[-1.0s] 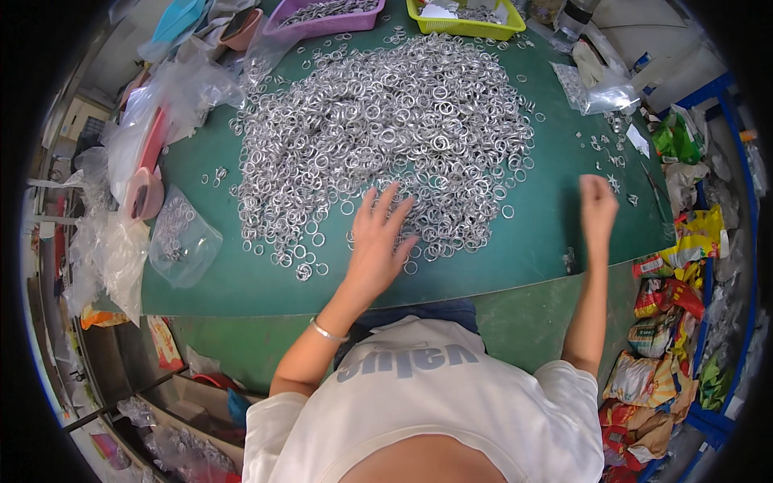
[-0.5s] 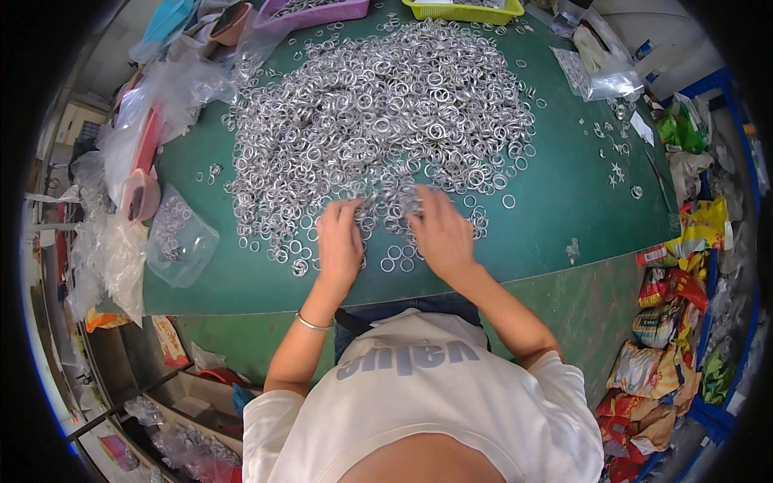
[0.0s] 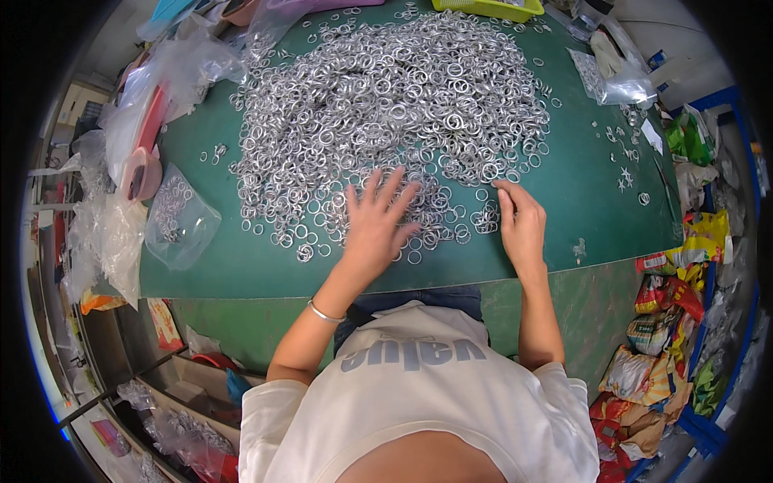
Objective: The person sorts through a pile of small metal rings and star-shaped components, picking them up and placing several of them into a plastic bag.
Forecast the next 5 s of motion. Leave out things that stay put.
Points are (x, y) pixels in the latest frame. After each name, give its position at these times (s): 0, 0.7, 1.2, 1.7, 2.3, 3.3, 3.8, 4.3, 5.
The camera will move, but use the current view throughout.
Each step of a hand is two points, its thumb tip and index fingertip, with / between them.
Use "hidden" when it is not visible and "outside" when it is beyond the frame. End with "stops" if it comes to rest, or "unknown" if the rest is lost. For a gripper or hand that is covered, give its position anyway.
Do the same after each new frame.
small bunch of silver metal rings: hidden (456, 173) (475, 182) (456, 164) (395, 189) (452, 185) hidden hidden (490, 191)
left hand: (402, 216)/(407, 187) (329, 203)/(314, 184) (316, 208)/(323, 194) (334, 207)/(329, 183) (327, 236)/(320, 210) (346, 206)/(336, 195) (329, 204)/(325, 196) (328, 191)/(335, 178) (355, 212)/(371, 184)
right hand: (497, 194)/(493, 184) (460, 188)/(460, 174) (469, 160)/(459, 153) (437, 162)/(442, 156) (385, 188)/(386, 179) (442, 182)/(448, 182) (397, 183)/(406, 184) (385, 214)/(387, 206) (476, 183)/(481, 184)

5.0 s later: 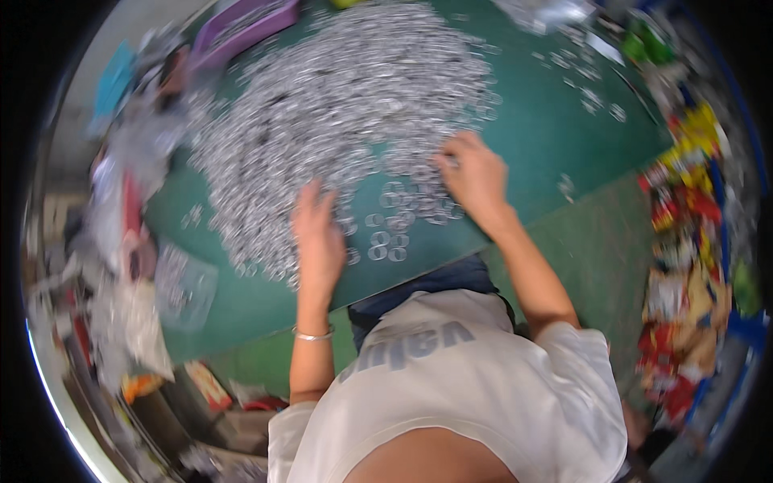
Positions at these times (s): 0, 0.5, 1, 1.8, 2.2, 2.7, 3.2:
small bunch of silver metal rings: (453, 161) (426, 178) (381, 185) (391, 186) (395, 187) (380, 200) (379, 180)
left hand: (332, 227)/(337, 195) (362, 262)/(374, 245) (323, 261)/(312, 241) (327, 261)/(319, 239) (327, 262)/(319, 238) (328, 268)/(321, 239) (333, 265)/(322, 239)
right hand: (436, 158)/(442, 157) (411, 179)/(408, 170) (368, 192)/(367, 183) (360, 178)/(364, 178) (382, 187)/(382, 187) (373, 209)/(366, 202) (371, 200)/(370, 196)

